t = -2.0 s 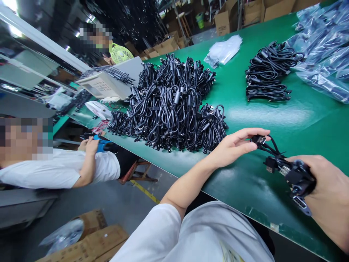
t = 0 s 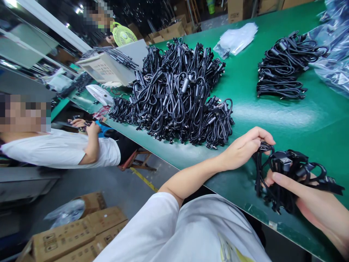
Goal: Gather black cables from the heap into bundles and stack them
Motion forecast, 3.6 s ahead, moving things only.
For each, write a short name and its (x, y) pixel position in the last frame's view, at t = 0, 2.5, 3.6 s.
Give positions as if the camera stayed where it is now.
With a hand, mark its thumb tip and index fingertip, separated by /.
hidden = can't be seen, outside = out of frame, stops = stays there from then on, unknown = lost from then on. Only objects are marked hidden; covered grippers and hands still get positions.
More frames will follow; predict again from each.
bundle of black cables: (292, 177) outside (336, 165)
left hand: (265, 140)/(270, 144) (300, 184)/(289, 174) (300, 177)/(289, 175)

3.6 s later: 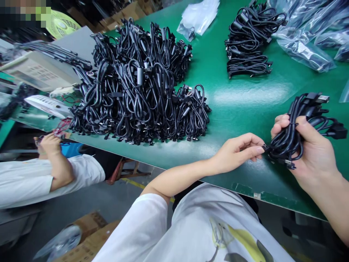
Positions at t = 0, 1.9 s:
left hand: (269, 149)/(263, 149) (115, 86)/(105, 88)
right hand: (293, 117)/(287, 116) (236, 129)/(235, 124)

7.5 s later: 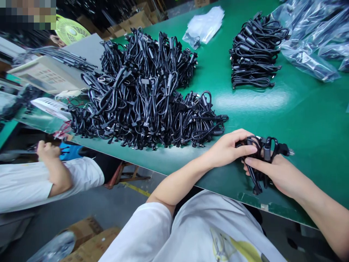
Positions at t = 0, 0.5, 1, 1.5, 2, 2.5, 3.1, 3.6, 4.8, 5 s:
bundle of black cables: (263, 159) (262, 158) (273, 150) (320, 140) (319, 151) (314, 140) (307, 139) (312, 140) (294, 90) (280, 33)
left hand: (264, 151)/(258, 149) (270, 155)/(259, 152) (261, 140)/(252, 127) (277, 172)/(269, 160) (276, 169)/(266, 160) (279, 163)/(274, 159) (277, 163)/(265, 149) (280, 166)/(268, 155) (279, 175)/(279, 176) (279, 177)/(281, 177)
right hand: (246, 158)/(246, 162) (245, 155)/(241, 153) (259, 146)/(256, 144) (311, 136)/(311, 120) (318, 147)/(326, 130) (302, 132)/(304, 122) (305, 126)/(304, 124) (316, 126)/(316, 121) (268, 91)/(279, 96) (258, 51)/(277, 35)

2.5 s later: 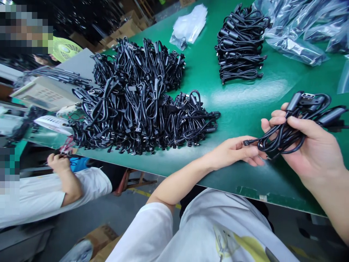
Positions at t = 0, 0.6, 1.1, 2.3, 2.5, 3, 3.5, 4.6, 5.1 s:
bundle of black cables: (297, 125) (292, 126) (296, 125) (276, 78) (257, 22) (232, 27) hidden hidden hidden
bundle of black cables: hidden hidden hidden hidden hidden hidden hidden (273, 133) (260, 130)
left hand: (265, 153)/(264, 149) (265, 153)/(255, 140) (267, 155)/(259, 146) (269, 164)/(270, 165) (269, 166)/(273, 166) (268, 164)/(273, 163) (218, 132)/(221, 111) (260, 173)/(257, 156) (252, 135)/(245, 119)
right hand: (286, 119)/(287, 109) (289, 112)/(288, 111) (299, 111)/(298, 107) (251, 83)/(263, 86) (237, 43)/(255, 25) (224, 34)/(236, 7) unknown

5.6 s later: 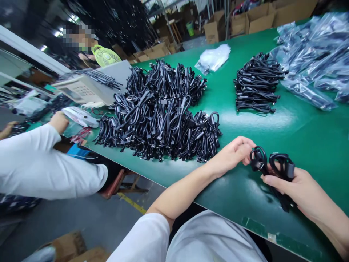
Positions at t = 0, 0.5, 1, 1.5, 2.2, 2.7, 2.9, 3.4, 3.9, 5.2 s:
bundle of black cables: (274, 172) (271, 166) (267, 165) (269, 167) (264, 161) (273, 169) (274, 173) (310, 163) (319, 168) (320, 173)
left hand: (257, 146)/(254, 148) (260, 154)/(256, 148) (260, 162)/(260, 158) (259, 154)/(249, 162) (271, 168)/(265, 169) (254, 148)/(245, 137) (268, 162)/(267, 151) (282, 192)/(278, 192) (278, 189)/(272, 171) (283, 194)/(272, 184)

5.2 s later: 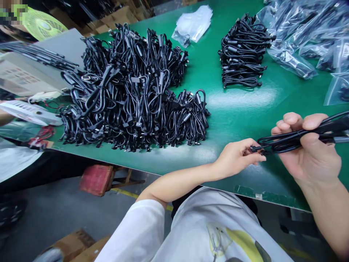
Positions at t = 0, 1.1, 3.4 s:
bundle of black cables: (305, 135) (285, 123) (260, 138)
left hand: (270, 160)/(260, 155) (240, 128)/(237, 122) (242, 127)/(239, 117)
right hand: (303, 134)/(310, 126) (267, 124)/(268, 116) (247, 143)/(244, 139)

